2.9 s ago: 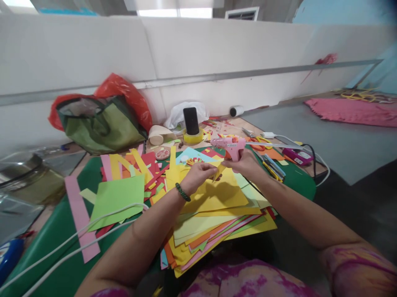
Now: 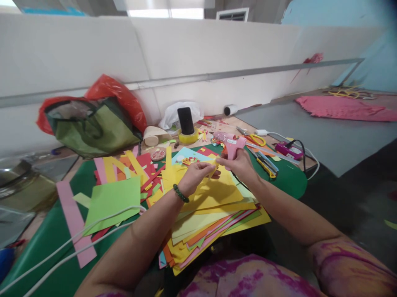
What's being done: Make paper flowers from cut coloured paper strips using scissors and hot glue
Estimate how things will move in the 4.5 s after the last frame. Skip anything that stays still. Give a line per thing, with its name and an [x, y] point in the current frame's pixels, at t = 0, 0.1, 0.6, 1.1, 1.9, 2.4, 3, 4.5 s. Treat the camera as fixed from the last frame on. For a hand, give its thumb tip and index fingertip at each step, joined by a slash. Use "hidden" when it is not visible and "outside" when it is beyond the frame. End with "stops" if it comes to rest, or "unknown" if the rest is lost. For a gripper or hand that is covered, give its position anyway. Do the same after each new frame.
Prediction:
pink hot glue gun: [231, 144] [230, 145] [236, 143] [235, 144] [284, 151] [243, 152] [243, 153] [237, 173]
small notched yellow paper strip: [214, 167] [214, 168] [218, 164] [219, 165] [222, 168] [226, 175] [227, 177] [219, 180]
left hand: [220, 165]/[217, 170] [220, 165]/[217, 170] [220, 166]/[216, 174] [222, 168]/[217, 176] [225, 169]/[219, 178] [228, 179]/[227, 168] [224, 179]/[227, 182] [217, 184]/[216, 185]
right hand: [216, 159]/[222, 161] [215, 159]/[220, 161] [217, 154]/[225, 156] [217, 160]/[226, 159] [255, 164]/[258, 162] [229, 167]/[230, 161] [229, 168]/[232, 163] [234, 182]/[253, 186]

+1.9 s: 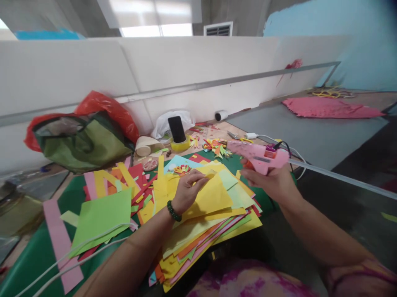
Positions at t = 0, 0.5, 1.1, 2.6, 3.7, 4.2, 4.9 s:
pink hot glue gun: [263, 157] [229, 158] [229, 160] [227, 179] [231, 158] [226, 160] [221, 161]
small notched yellow paper strip: [209, 177] [214, 182] [216, 184] [210, 187] [212, 176] [210, 178] [209, 186]
left hand: [211, 177]/[207, 186] [215, 186]/[215, 175] [213, 187]/[215, 189] [209, 191]/[207, 192] [213, 181]/[210, 174] [214, 182]/[209, 186] [211, 182]/[209, 192]
right hand: [237, 171]/[242, 168] [216, 174]/[218, 168] [217, 175]/[221, 169] [224, 188]/[242, 191] [215, 168]/[215, 166] [209, 176]/[214, 169] [209, 176]/[213, 171]

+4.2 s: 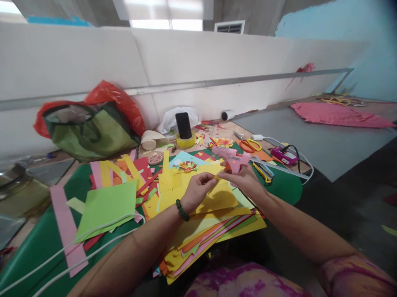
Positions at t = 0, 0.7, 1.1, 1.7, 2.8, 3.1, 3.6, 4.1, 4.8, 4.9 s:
pink hot glue gun: [234, 158] [230, 159] [234, 158] [232, 159] [231, 159] [231, 159] [242, 152] [241, 153] [249, 149] [251, 148]
small notched yellow paper strip: [217, 176] [216, 183] [217, 180] [215, 183] [214, 182] [215, 181] [206, 180] [200, 171] [161, 141] [171, 144]
left hand: [222, 179]/[216, 183] [219, 179]/[216, 189] [219, 179]/[217, 186] [219, 180]/[216, 187] [220, 179]/[216, 186] [220, 179]/[215, 187] [213, 174]/[211, 178] [204, 168]/[197, 172] [164, 138]/[159, 143] [173, 143]/[168, 147]
right hand: [217, 173]/[221, 167] [217, 173]/[221, 168] [218, 170]/[221, 167] [217, 174]/[221, 168] [215, 174]/[220, 167] [216, 172]/[220, 169] [225, 158]/[230, 159] [233, 157]/[238, 159] [245, 152]/[245, 156] [246, 150]/[245, 155]

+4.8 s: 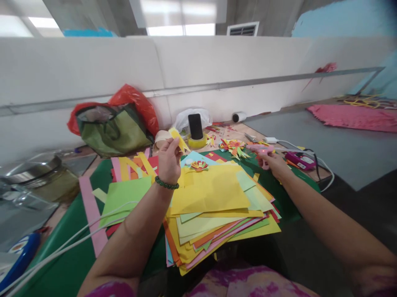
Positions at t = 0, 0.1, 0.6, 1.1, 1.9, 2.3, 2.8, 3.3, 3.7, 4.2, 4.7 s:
pink hot glue gun: [262, 150] [264, 149] [257, 159] [260, 159] [260, 159] [260, 159] [260, 159] [260, 159] [261, 157] [274, 136] [227, 151]
small notched yellow paper strip: [178, 139] [187, 142] [209, 160] [231, 171] [231, 185] [235, 193] [226, 180] [219, 176] [216, 172] [218, 177] [235, 186]
left hand: [181, 137]/[175, 141] [189, 141]/[183, 145] [213, 156]/[209, 161] [236, 178]/[229, 184] [238, 186]/[233, 196] [244, 192]/[237, 201] [232, 175]/[229, 182] [226, 169]/[221, 174] [223, 167]/[219, 173] [225, 170]/[222, 176] [242, 182]/[231, 194]
right hand: [257, 153]/[257, 158] [259, 152]/[258, 157] [256, 161]/[261, 168] [231, 171]/[233, 162] [235, 179]/[237, 168] [239, 188]/[237, 179] [321, 178]/[316, 179] [293, 169]/[288, 173] [256, 161]/[266, 169] [265, 149]/[270, 150] [222, 162]/[234, 159]

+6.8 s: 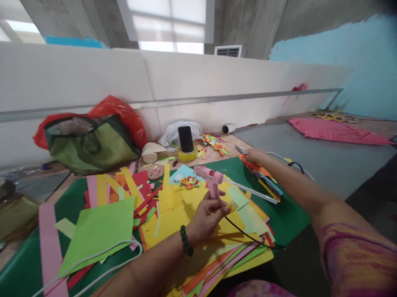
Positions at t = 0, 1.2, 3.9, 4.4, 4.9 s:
pink hot glue gun: [212, 177] [278, 177] [244, 170] stops
small notched yellow paper strip: hidden [222, 205] [207, 198] [219, 210] [222, 215]
scissors with orange and yellow handles: [249, 162] hidden [277, 150] [284, 183] [298, 248]
left hand: [234, 207]/[231, 215] [231, 202]/[226, 209] [215, 191]/[209, 193] [228, 205]/[223, 209] [233, 207]/[223, 209]

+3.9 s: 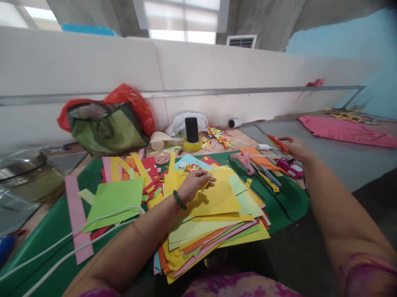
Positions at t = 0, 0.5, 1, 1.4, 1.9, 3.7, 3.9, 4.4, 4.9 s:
small notched yellow paper strip: [208, 181] [217, 191] [220, 194] [223, 197] [223, 200] [191, 158] [201, 168] [209, 163] [209, 164]
scissors with orange and yellow handles: [279, 144] [282, 173] [286, 227] [272, 227] [271, 226] [272, 170] [280, 174] stops
left hand: [216, 174]/[210, 177] [226, 186]/[221, 191] [230, 187]/[221, 191] [234, 191]/[226, 196] [234, 192]/[226, 197] [195, 152]/[189, 152] [205, 161]/[200, 161] [195, 161]/[190, 158] [195, 170]/[192, 165]

